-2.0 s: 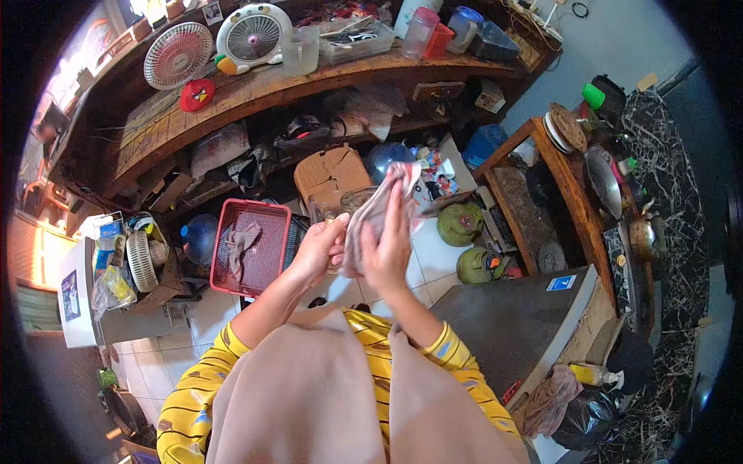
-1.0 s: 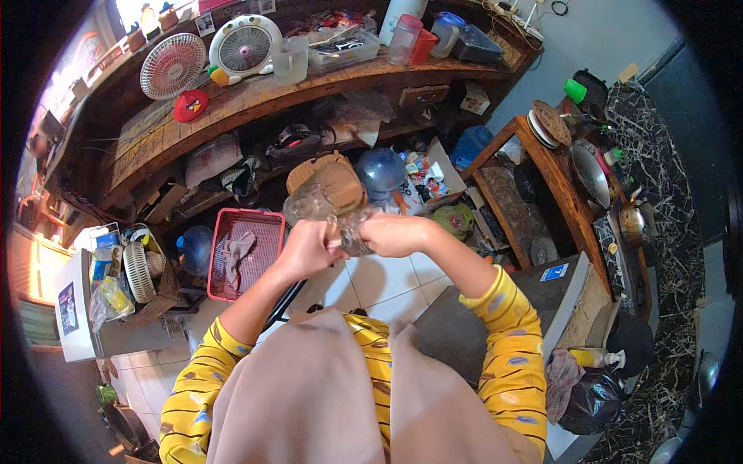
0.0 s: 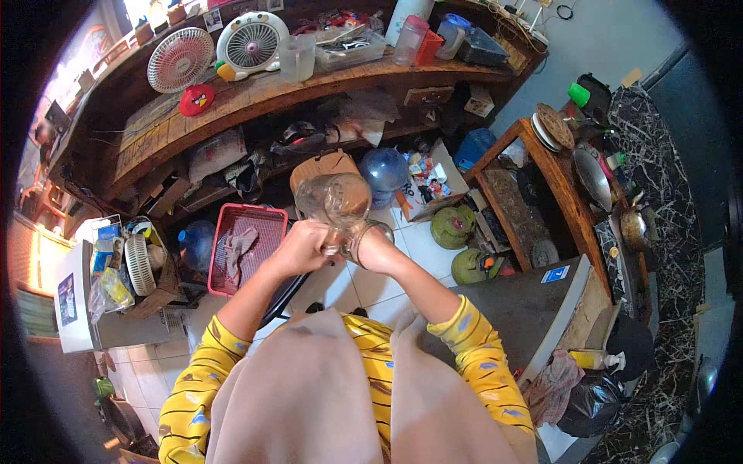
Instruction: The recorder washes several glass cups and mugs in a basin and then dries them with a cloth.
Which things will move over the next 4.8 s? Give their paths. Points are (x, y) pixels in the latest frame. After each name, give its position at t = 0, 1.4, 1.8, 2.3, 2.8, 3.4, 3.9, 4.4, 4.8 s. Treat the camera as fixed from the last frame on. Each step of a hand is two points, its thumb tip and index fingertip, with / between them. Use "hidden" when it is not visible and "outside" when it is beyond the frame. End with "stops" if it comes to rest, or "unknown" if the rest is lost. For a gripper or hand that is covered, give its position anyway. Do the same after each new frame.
red and white checked cloth: hidden (403, 201) (361, 279) (425, 189) (359, 228) (372, 230) (431, 230) (391, 175) (372, 209)
dimpled glass mug: (365, 241) (370, 226) (383, 230) (365, 281) (366, 283) (366, 286) (345, 247) (331, 262) (322, 239)
clear glass mug: (333, 198) (329, 192) (319, 186) (357, 208) (365, 229) (373, 229) (352, 200) (378, 251) (375, 221)
left hand: (331, 258)/(328, 248) (347, 228)/(338, 226) (348, 224)/(338, 229) (364, 256)/(340, 248) (365, 261)/(355, 257) (369, 268)/(368, 266) (333, 215)/(331, 217) (336, 209)/(356, 212) (328, 202)/(346, 203)
right hand: (335, 246)/(330, 237) (399, 201)/(398, 170) (389, 247)/(365, 237) (427, 217)/(438, 174) (365, 260)/(349, 236) (375, 235)/(363, 219) (448, 223)/(448, 203) (386, 205)/(389, 176) (395, 201)/(368, 195)

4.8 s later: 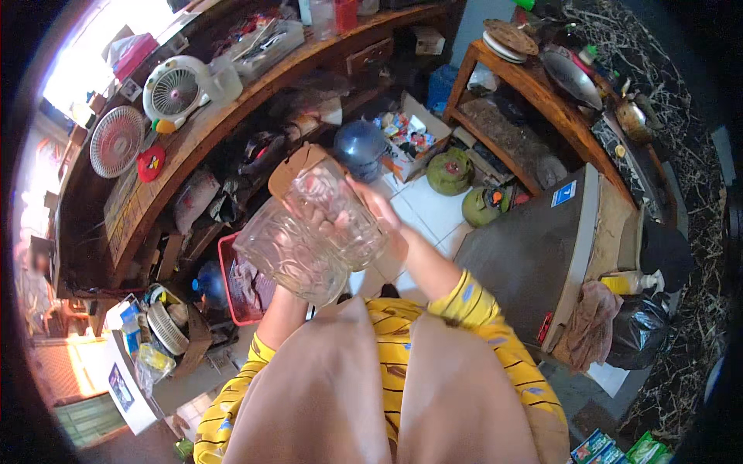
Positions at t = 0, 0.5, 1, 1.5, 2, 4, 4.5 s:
red and white checked cloth: (325, 206) (397, 204) (394, 101) (421, 83) (454, 74) (439, 4) (449, 20)
dimpled glass mug: (291, 253) (378, 212) (392, 143) (406, 66) (441, 59) outside hidden
clear glass mug: (337, 215) (377, 166) (386, 112) (391, 51) (418, 32) outside hidden
left hand: (284, 215)/(300, 209) (352, 187)/(364, 193) (371, 117)/(377, 128) (387, 57)/(382, 67) (425, 50)/(417, 45) outside/(377, 2) (446, 10)/(452, 15)
right hand: (345, 189)/(316, 194) (429, 191)/(420, 175) (401, 102)/(391, 98) (414, 67)/(408, 77) (457, 61)/(449, 60) outside (458, 18)/(456, 20)

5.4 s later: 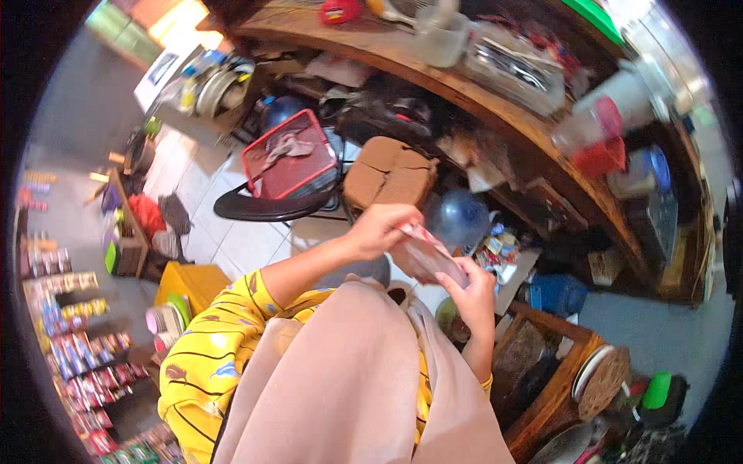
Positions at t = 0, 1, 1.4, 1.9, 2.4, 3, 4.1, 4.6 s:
red and white checked cloth: (427, 255) (269, 217) (240, 216) hidden hidden hidden hidden hidden
left hand: (410, 231)/(416, 224) (251, 234)/(249, 217) (225, 219)/(220, 202) (128, 194)/(129, 189) (105, 168)/(110, 167) (105, 121)/(108, 119) (143, 43)/(146, 42) (144, 49)/(144, 52)
right hand: (442, 273)/(453, 265) (284, 237)/(282, 218) (241, 222)/(246, 200) (138, 185)/(138, 172) (120, 138)/(121, 135) (116, 115)/(119, 111) (147, 39)/(150, 36) (152, 31)/(153, 31)

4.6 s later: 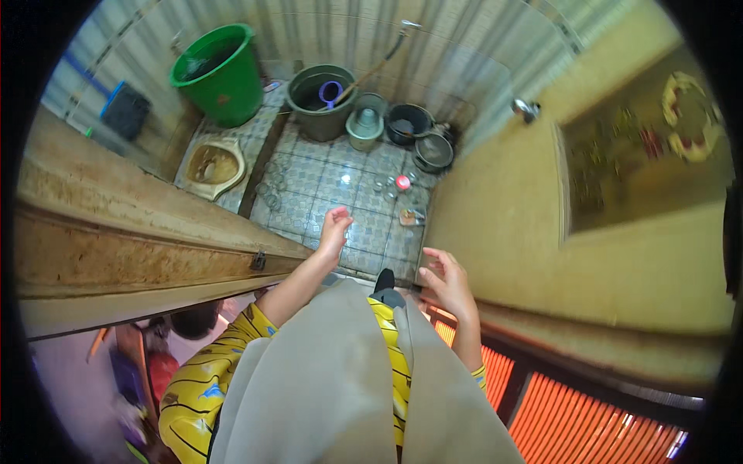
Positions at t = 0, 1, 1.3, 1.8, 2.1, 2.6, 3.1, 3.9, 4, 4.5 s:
patterned glass mug: (273, 203) (273, 203) (273, 203) (279, 203) (263, 168) (282, 164) (328, 400) (177, 345) (171, 347) (177, 438)
fluted glass mug: hidden (279, 186) (279, 186) (297, 176) (299, 134) (304, 107) (296, 387) (203, 306) (185, 308) (167, 404)
left hand: (351, 219)/(345, 211) (286, 197)/(286, 200) (278, 203)/(282, 206) (285, 213)/(288, 212) (267, 182)/(275, 186) (287, 189)/(299, 199) (352, 405)/(349, 399) (171, 345)/(175, 352) (158, 339)/(162, 345) (178, 444)/(185, 445)
right hand: (424, 272)/(428, 254) (324, 173)/(327, 174) (288, 176)/(283, 175) (302, 180)/(305, 185) (311, 132)/(321, 132) (325, 92)/(312, 79) (301, 356)/(289, 335) (187, 307)/(194, 302) (169, 307)/(177, 299) (159, 390)/(165, 390)

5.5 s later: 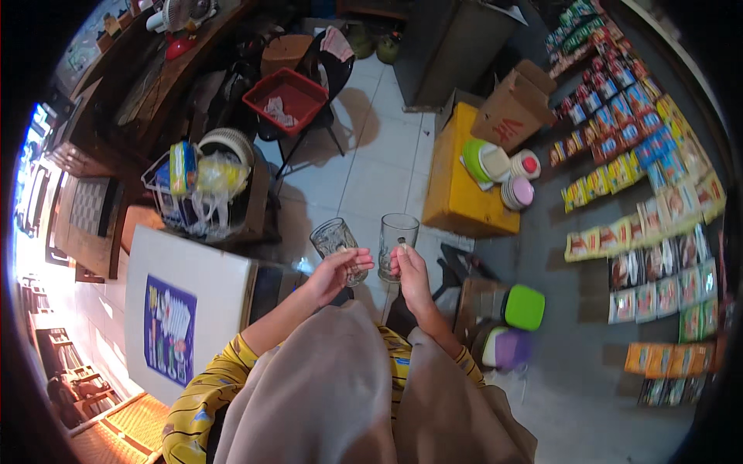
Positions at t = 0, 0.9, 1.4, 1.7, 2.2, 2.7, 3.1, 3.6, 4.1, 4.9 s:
red and white checked cloth: (337, 44) (337, 44) (331, 59) (346, 4) outside outside outside outside outside outside
patterned glass mug: (338, 247) (333, 79) (321, 54) (319, 29) outside outside outside outside outside outside
fluted glass mug: (397, 246) (351, 63) (335, 48) (328, 24) outside outside outside outside outside outside
left hand: (351, 248)/(365, 249) (347, 76)/(354, 78) (320, 52)/(328, 55) (312, 27)/(320, 30) outside outside outside outside outside outside
right hand: (402, 246)/(391, 253) (358, 75)/(361, 73) (335, 70)/(342, 71) (352, 4)/(346, 7) outside outside outside outside outside outside

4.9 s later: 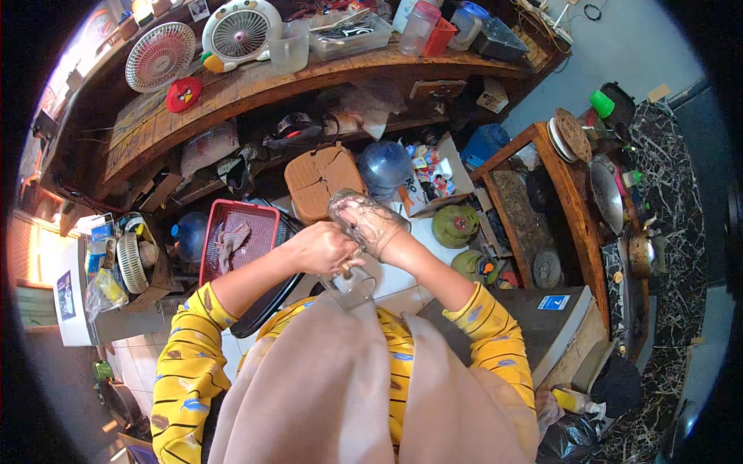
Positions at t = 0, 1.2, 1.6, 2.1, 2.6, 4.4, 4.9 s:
red and white checked cloth: (358, 217) (424, 190) (389, 176) (390, 215) (364, 216) (373, 272) (431, 258)
patterned glass mug: (367, 220) (353, 211) (365, 222) (363, 212) (356, 199) (339, 253) (386, 200)
fluted glass mug: (353, 291) (308, 264) (286, 263) (288, 274) (332, 262) (335, 293) (398, 246)
left hand: (359, 267)/(341, 254) (320, 223)/(313, 236) (322, 205)/(310, 239) (320, 213)/(309, 243) (313, 200)/(322, 217) (344, 263)/(324, 264) (377, 212)/(367, 231)
right hand: (348, 231)/(340, 211) (424, 229)/(421, 212) (375, 213)/(391, 164) (404, 189)/(370, 180) (390, 223)/(370, 211) (353, 257)/(344, 255) (405, 266)/(411, 240)

